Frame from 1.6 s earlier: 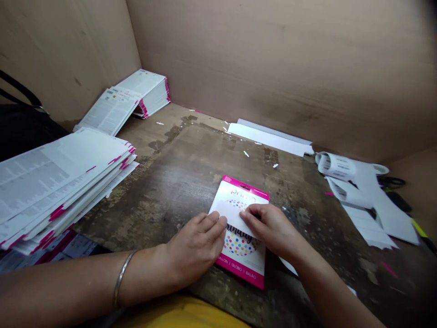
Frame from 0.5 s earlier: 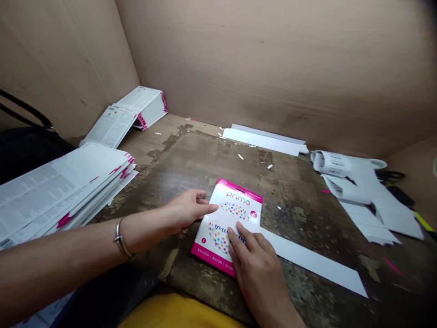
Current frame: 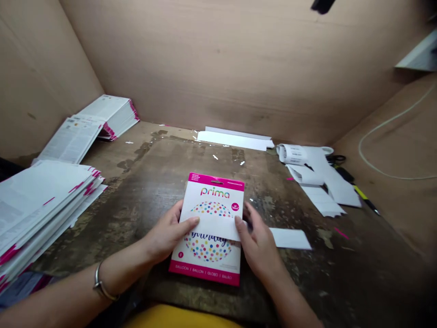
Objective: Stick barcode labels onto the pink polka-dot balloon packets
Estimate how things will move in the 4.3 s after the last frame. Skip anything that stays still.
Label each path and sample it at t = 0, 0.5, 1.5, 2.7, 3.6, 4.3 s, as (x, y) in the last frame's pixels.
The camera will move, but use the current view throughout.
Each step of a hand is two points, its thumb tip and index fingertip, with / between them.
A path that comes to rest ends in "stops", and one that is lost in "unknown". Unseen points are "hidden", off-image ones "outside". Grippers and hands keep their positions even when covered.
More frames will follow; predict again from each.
pink polka-dot balloon packet stack: (210, 228) (201, 225) (206, 232) (211, 229) (213, 223) (213, 224)
white paper strip: (234, 230) (239, 224) (209, 230) (211, 219) (229, 224) (228, 226)
left hand: (203, 219)/(199, 205) (195, 217)/(190, 202) (193, 224)/(190, 203) (191, 214)/(193, 220) (194, 216)/(196, 218) (195, 218)/(194, 220)
right hand: (231, 223)/(235, 210) (243, 225)/(245, 208) (226, 231)/(218, 216) (221, 221)/(220, 214) (187, 247)/(193, 217) (194, 271)/(194, 225)

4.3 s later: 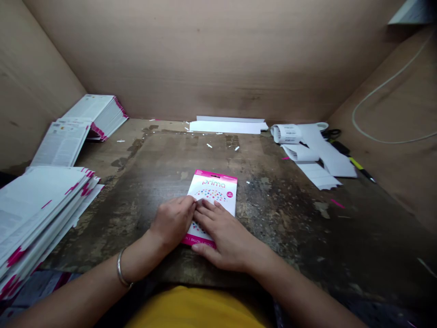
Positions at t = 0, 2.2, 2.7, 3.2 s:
white paper strip: (227, 208) hidden (212, 208) (206, 208)
white barcode label: hidden outside (333, 250) (210, 205)
right hand: (196, 251)/(193, 210) outside unknown

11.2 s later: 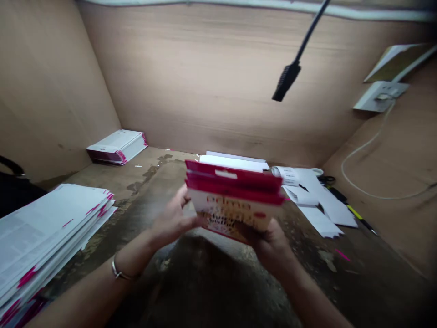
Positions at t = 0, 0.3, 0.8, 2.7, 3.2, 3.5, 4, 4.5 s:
pink polka-dot balloon packet stack: (232, 202) (224, 229) (210, 231) hidden hidden hidden (212, 251) (212, 251)
white paper strip: hidden hidden hidden (238, 163) (238, 161) (237, 164) (297, 224) (255, 233)
left hand: (207, 218)/(202, 187) (205, 240)/(209, 227) (201, 229)/(196, 213) (213, 166)/(212, 162) (212, 161)/(211, 159) (215, 159)/(213, 157) (239, 208)/(244, 210) (227, 210)/(225, 217)
right hand: (238, 224)/(229, 216) (217, 245)/(214, 234) (227, 225)/(223, 221) unknown

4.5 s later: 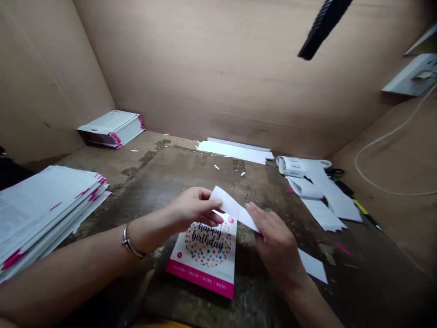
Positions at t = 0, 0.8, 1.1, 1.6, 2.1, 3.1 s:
white paper strip: (256, 226) (256, 225) (244, 232) (251, 235) (235, 246) (260, 261)
left hand: (227, 201)/(224, 208) (207, 215)/(207, 212) (193, 239)/(200, 232) (192, 258)/(200, 254) (192, 258)/(202, 244) (192, 236)/(197, 226)
right hand: (260, 225)/(247, 206) (241, 204)/(245, 218) (232, 215)/(242, 228) (228, 212)/(232, 225) (210, 221)/(220, 236) (213, 256)/(209, 238)

